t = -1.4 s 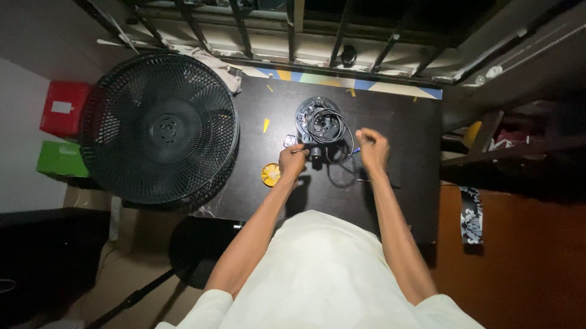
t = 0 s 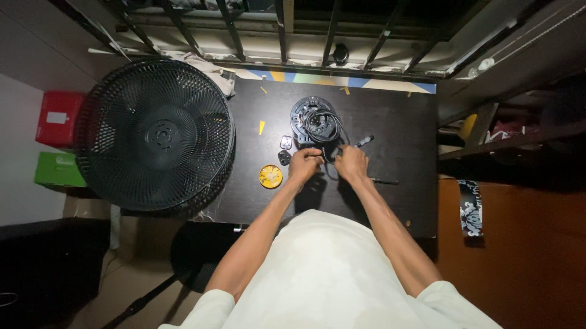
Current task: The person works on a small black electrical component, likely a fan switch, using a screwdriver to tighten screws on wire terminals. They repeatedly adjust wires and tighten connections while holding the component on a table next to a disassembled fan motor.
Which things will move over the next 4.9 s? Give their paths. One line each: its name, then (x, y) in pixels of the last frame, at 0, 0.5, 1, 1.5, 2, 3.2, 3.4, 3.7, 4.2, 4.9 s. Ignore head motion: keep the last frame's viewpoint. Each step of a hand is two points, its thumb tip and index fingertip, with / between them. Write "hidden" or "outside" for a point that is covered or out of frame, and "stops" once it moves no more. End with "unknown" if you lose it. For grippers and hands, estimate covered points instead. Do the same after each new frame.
left hand: (320, 158)/(321, 152) (320, 137)/(323, 128) (316, 145)/(317, 135) (316, 140)/(312, 140) (312, 155)/(303, 152) (305, 166)/(303, 136) (305, 168)/(305, 138) (303, 168)/(303, 137) (308, 169)/(306, 136) (290, 162)/(284, 148)
right hand: (338, 156)/(340, 147) (338, 154)/(339, 152) (341, 145)/(345, 139) (340, 137)/(342, 128) (339, 131)/(335, 132) (316, 162)/(321, 162) (322, 158)/(325, 164) (328, 152)/(328, 164) (343, 162)/(337, 159) (319, 151)/(316, 149)

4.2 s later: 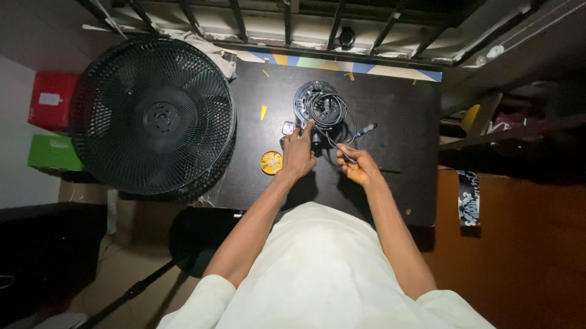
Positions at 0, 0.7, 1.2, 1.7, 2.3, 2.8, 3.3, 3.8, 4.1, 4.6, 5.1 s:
small black plug body with brass terminals: (284, 140) (284, 140) (284, 140) (292, 140) (336, 143) (326, 136) (320, 133) (331, 138) (335, 137) (342, 136) (335, 147)
left hand: (309, 154)/(308, 120) (292, 147)/(286, 132) (261, 161)/(259, 154) (272, 156)/(271, 148) (327, 142)/(332, 140) (320, 135)/(321, 133) (311, 135)/(317, 122) (323, 136)/(326, 128) (332, 138)/(334, 130) (340, 138)/(342, 131) (336, 158)/(332, 139)
right hand: (345, 148)/(339, 145) (322, 136)/(319, 133) (290, 143)/(296, 141) (297, 140)/(294, 144) (337, 147)/(343, 140) (325, 143)/(327, 130) (334, 133)/(338, 123) (339, 139)/(338, 138) (342, 138)/(340, 137) (384, 142)/(381, 140) (368, 123)/(370, 135)

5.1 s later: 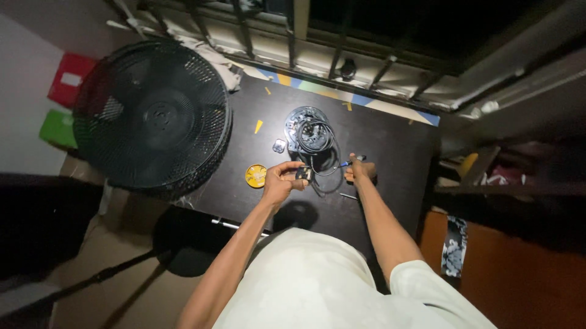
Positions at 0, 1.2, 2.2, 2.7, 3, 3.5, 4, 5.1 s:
small black plug body with brass terminals: (304, 174) (289, 158) stops
screwdriver with blue and clear handle: (352, 162) (317, 160) stops
left hand: (305, 185)/(304, 166) (281, 156)/(291, 146) (286, 158)/(289, 140) (284, 156)/(293, 144) stops
right hand: (349, 154)/(350, 165) (311, 159)/(316, 156) (310, 154)/(316, 158) (306, 161)/(312, 147) (304, 164)/(306, 147) (303, 152)/(309, 152) (305, 163)/(314, 141) (306, 159)/(323, 138)

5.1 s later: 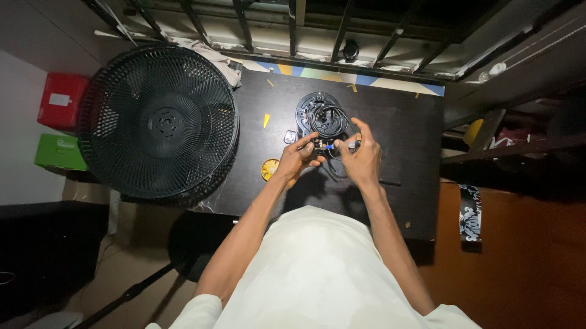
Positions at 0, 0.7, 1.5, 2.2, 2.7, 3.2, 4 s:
left hand: (313, 144)/(318, 134) (312, 146)/(318, 137) (313, 152)/(313, 134) stops
right hand: (338, 143)/(353, 119) (336, 146)/(349, 119) (338, 148)/(345, 125) (340, 147)/(352, 124) (341, 141)/(348, 130) (341, 148)/(351, 125) (338, 147)/(349, 123)

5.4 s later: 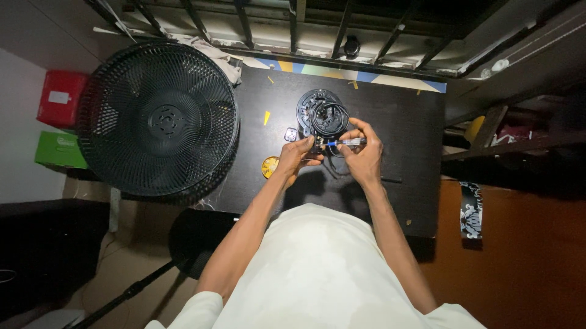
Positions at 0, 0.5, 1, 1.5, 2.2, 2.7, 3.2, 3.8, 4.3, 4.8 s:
right hand: (339, 145)/(349, 119) (344, 138)/(356, 124) (341, 141)/(354, 125) (345, 139)/(355, 126) (343, 147)/(337, 128) (339, 140)/(346, 129) (341, 145)/(340, 123) (340, 134)/(345, 129) (334, 149)/(329, 135) (338, 151)/(340, 125)

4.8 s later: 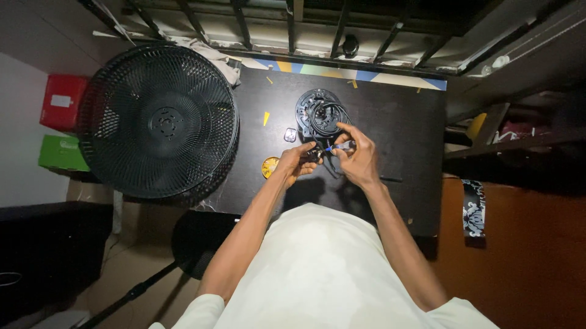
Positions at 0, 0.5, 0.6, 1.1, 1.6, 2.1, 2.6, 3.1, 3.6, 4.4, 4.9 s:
small black plug body with brass terminals: (312, 154) (313, 154) (312, 155) (312, 154) (313, 154) (313, 155) (313, 155) (309, 160) (309, 172) (313, 175) (321, 171)
left hand: (313, 143)/(317, 152) (313, 143)/(317, 152) (312, 143)/(317, 153) (313, 142)/(316, 152) (314, 142)/(317, 152) (314, 142)/(318, 153) (314, 143)/(318, 152) (307, 150)/(313, 159) (304, 163)/(312, 165) (309, 176)/(314, 172) (317, 171)/(321, 167)
right hand: (337, 151)/(339, 125) (334, 150)/(343, 125) (334, 140)/(345, 131) (339, 145)/(344, 125) (342, 149)/(341, 126) (335, 141)/(349, 129) (341, 148)/(344, 122) (333, 146)/(337, 126) (328, 145)/(334, 135) (332, 153)/(332, 138) (343, 151)/(336, 133)

